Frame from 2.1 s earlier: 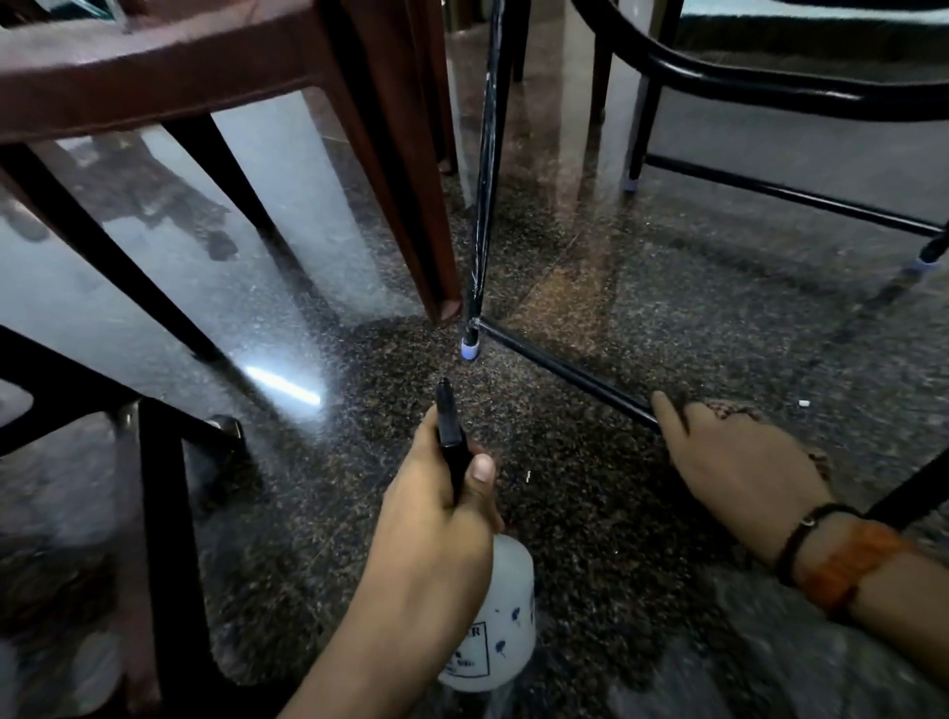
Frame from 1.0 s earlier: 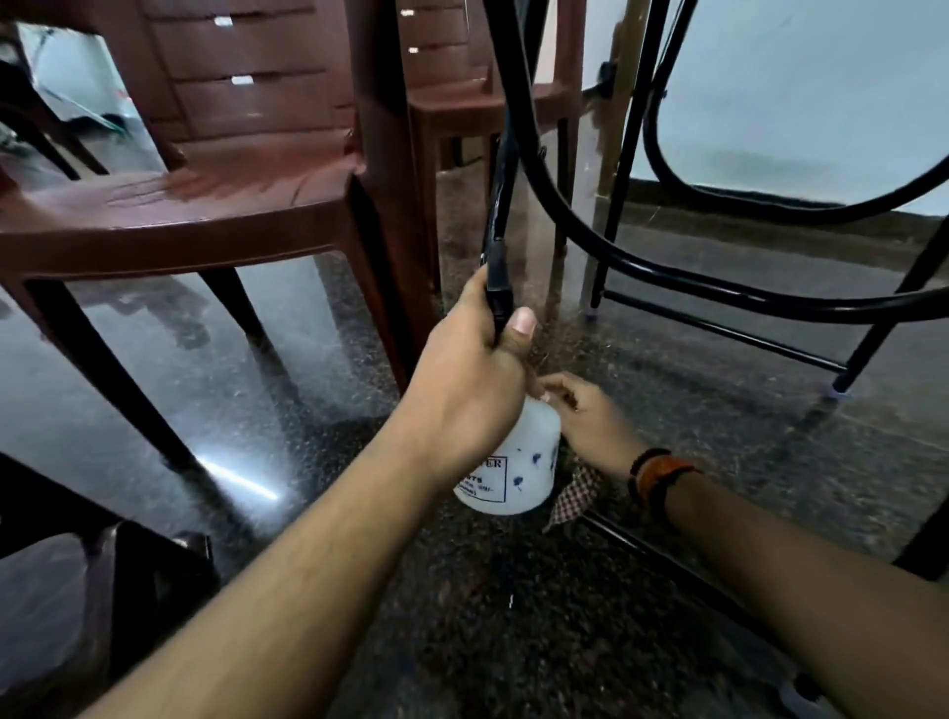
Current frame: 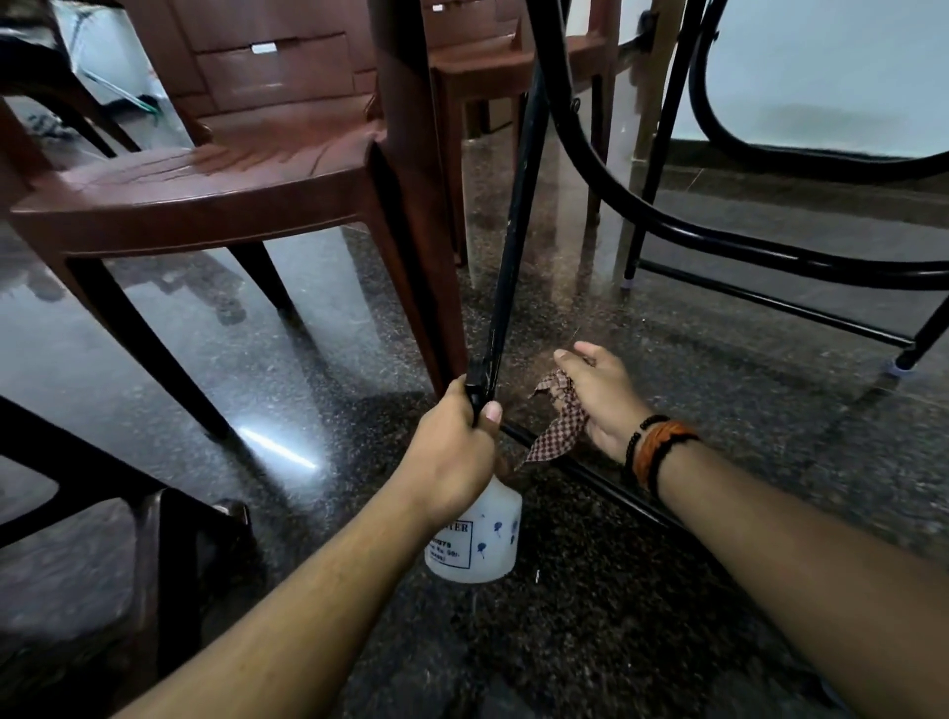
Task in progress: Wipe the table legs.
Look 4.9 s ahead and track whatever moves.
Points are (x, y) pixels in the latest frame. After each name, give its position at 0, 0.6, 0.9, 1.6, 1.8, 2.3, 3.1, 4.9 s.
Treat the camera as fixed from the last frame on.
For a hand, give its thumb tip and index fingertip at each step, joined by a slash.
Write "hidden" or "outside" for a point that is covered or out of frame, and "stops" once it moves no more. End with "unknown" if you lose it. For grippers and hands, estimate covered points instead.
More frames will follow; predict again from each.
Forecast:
white spray bottle with black nozzle: (474, 511) (458, 555) (438, 549) (417, 547) (435, 550) (452, 532) (477, 532) hidden
red checkered cloth: (558, 420) (531, 442) (474, 417) (482, 288) (482, 194) (488, 422) (510, 437) hidden
left hand: (494, 399)/(502, 384) (491, 430)/(497, 419) (470, 424)/(475, 425) (450, 414)/(458, 416) (470, 419)/(474, 404) (480, 410)/(481, 397) (494, 409)/(503, 384) unknown
right hand: (551, 342)/(568, 342) (511, 390)/(540, 387) (451, 373)/(475, 370) (491, 247)/(484, 248) (511, 154)/(521, 149) (470, 382)/(474, 375) (503, 395)/(497, 399) unknown

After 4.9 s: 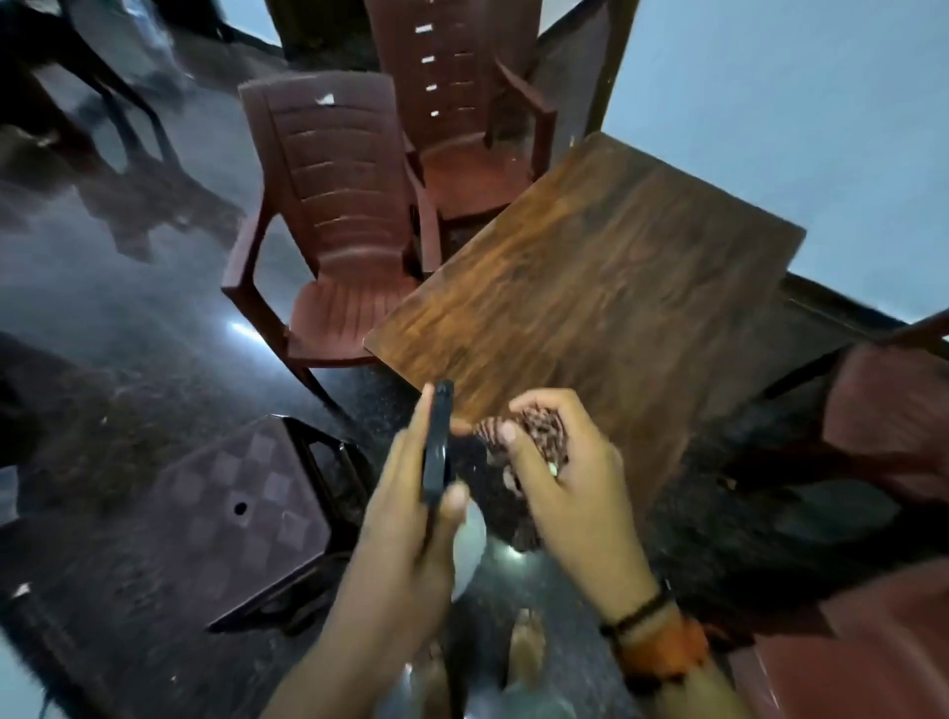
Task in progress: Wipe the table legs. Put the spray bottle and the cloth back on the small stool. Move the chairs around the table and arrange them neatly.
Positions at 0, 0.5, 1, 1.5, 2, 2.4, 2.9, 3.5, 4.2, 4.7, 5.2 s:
white spray bottle with black nozzle: (457, 511) (492, 441) (324, 452) (147, 539) (174, 528) (198, 528) (169, 576) (158, 611) (132, 621) stops
red checkered cloth: (531, 439) (567, 376) (393, 374) (252, 478) (253, 464) (284, 468) (242, 511) (199, 525) (179, 533) (189, 529) (189, 529)
small dark plastic stool: (245, 511) (245, 511) (245, 511) (245, 511) (245, 511) (268, 510) (263, 562) (275, 558) stops
left hand: (462, 478)/(437, 391) (505, 384)/(460, 297) (293, 398)/(223, 334) (114, 534)/(60, 496) (159, 536)/(125, 502) (187, 534)/(154, 508) (158, 584)/(120, 563) (143, 624)/(93, 609) (118, 624)/(56, 624) (93, 521)/(63, 502) (288, 261)/(263, 218)
right hand: (510, 423)/(515, 412) (550, 350)/(557, 335) (349, 362)/(349, 339) (180, 474)/(195, 452) (224, 469)/(230, 448) (263, 464)/(267, 450) (229, 513)/(220, 505) (177, 569)/(168, 555) (165, 590)/(141, 566) (127, 476)/(116, 469) (366, 312)/(377, 251)

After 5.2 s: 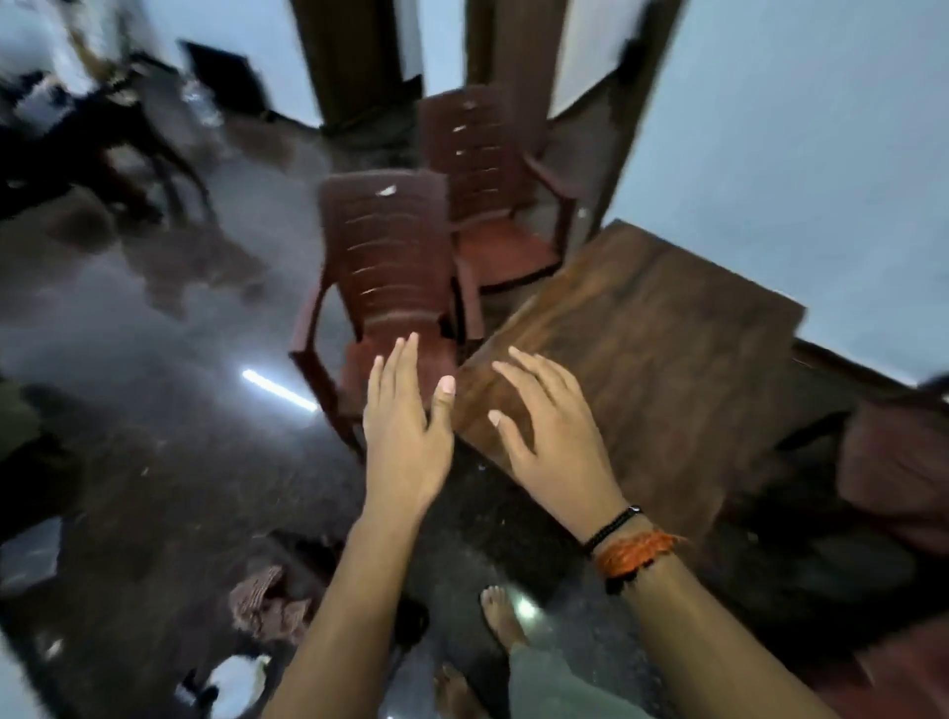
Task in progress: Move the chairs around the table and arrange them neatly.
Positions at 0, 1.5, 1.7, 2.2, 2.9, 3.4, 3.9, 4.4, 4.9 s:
maroon plastic armchair with white scuffs: (897, 682) (897, 682) (897, 682) outside outside outside outside outside outside
left hand: (442, 375)/(408, 337) outside outside outside outside outside outside outside outside
right hand: (496, 410)/(500, 363) outside outside outside outside outside outside outside outside

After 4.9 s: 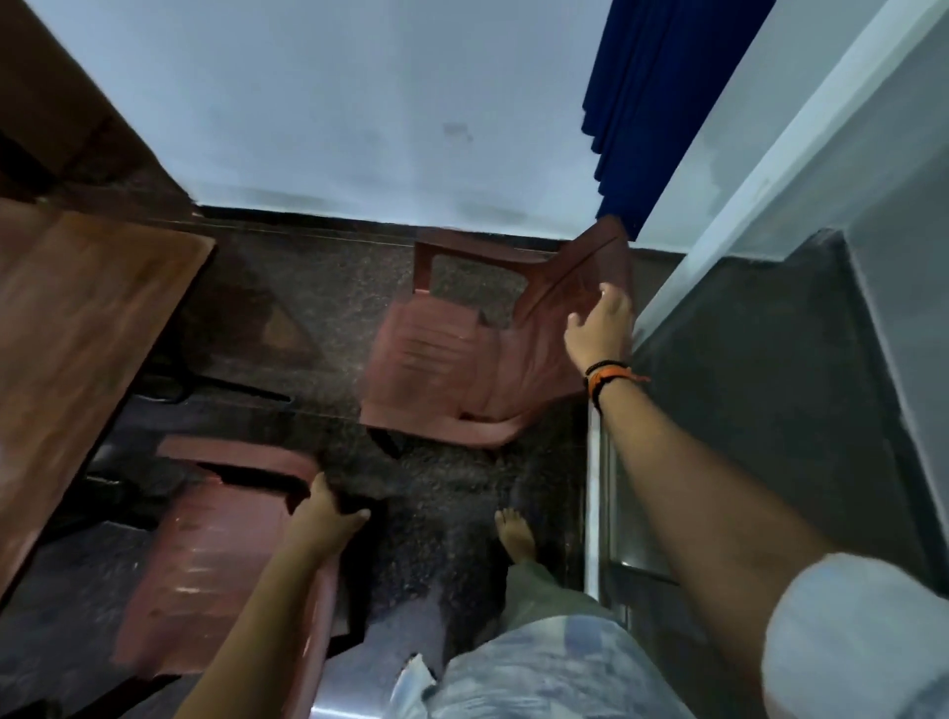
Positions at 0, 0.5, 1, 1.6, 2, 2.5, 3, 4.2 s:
maroon plastic armchair with white scuffs: (237, 571) (237, 571) (237, 571) (228, 613) (245, 601) (261, 601) (265, 606) (247, 638)
maroon plastic armchair with pale sticker: (497, 348) (492, 356) (440, 351) (374, 349) (341, 347) (331, 353) (332, 347) (341, 346)
left hand: (363, 521)/(327, 492) (411, 438)/(380, 402) (340, 452)/(307, 429) (339, 588)/(311, 542) (338, 500)/(311, 519) (262, 598)/(300, 631) (309, 579)/(303, 608) (290, 406)/(306, 394)
right hand: (575, 321)/(604, 296) (575, 349)/(585, 323) (480, 368)/(494, 344) (405, 350)/(436, 332) (374, 333)/(389, 320) (360, 340)/(368, 331) (351, 364)/(346, 358) (343, 357)/(363, 382)

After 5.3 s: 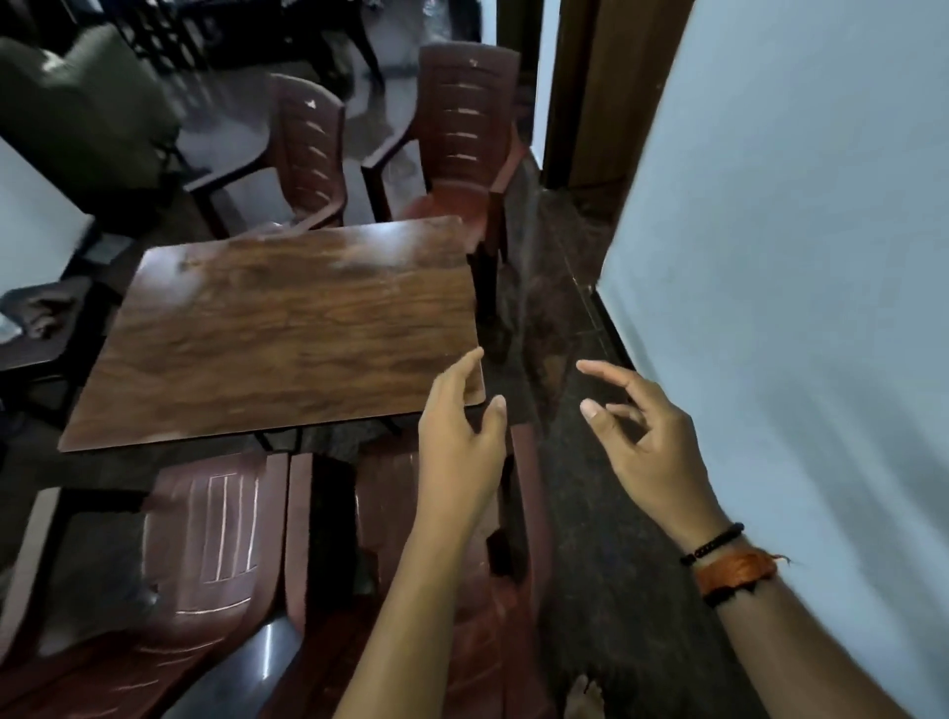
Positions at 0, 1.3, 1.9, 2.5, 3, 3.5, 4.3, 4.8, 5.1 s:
maroon plastic armchair with small white mark: (294, 170) (294, 170) (294, 170) (294, 170) (294, 170) (294, 170) (294, 170) (282, 168) (273, 168)
maroon plastic armchair with slotted back: (457, 166) (457, 166) (457, 166) (460, 160) (436, 158) (427, 172) (423, 159) stops
left hand: (496, 396)/(481, 346) (480, 139)/(457, 117) (437, 52)/(422, 32) (454, 20)/(435, 13) (421, 43)/(398, 46) (404, 71)/(383, 84) (350, 80)/(341, 96) (317, 105)/(330, 128) (330, 101)/(340, 119)
right hand: (587, 402)/(585, 363) (513, 128)/(509, 105) (474, 39)/(476, 23) (477, 54)/(476, 35) (456, 64)/(437, 48) (423, 68)/(415, 69) (307, 55)/(312, 80) (296, 103)/(296, 102) (292, 102)/(286, 96)

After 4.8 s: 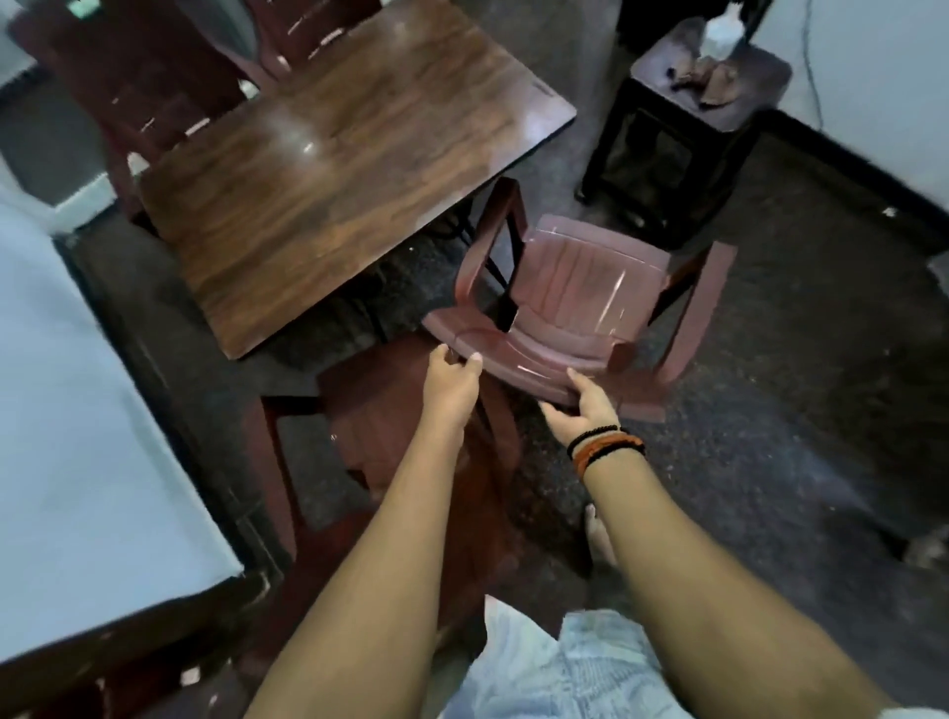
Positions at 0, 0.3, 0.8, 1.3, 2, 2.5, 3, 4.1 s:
maroon plastic armchair with small white mark: (571, 326) (591, 323) (636, 337) (638, 341) (632, 331) (629, 325) (624, 306) (611, 287)
maroon plastic armchair with slotted back: (385, 489) (385, 489) (385, 489) (418, 489) (411, 484) (426, 453) (432, 451) (424, 432)
left hand: (475, 351)/(442, 344) (474, 388)/(451, 382) (470, 434)/(457, 425) (467, 539)/(446, 525) (465, 577)/(456, 566) (515, 481)/(502, 476) (523, 481)/(516, 481) (511, 446)/(501, 442)
right hand: (561, 369)/(561, 370) (587, 381)/(596, 373) (730, 389)/(733, 376) (794, 374)/(792, 365) (749, 379)/(755, 378) (741, 372)/(732, 367) (734, 336)/(737, 329) (718, 304)/(720, 299)

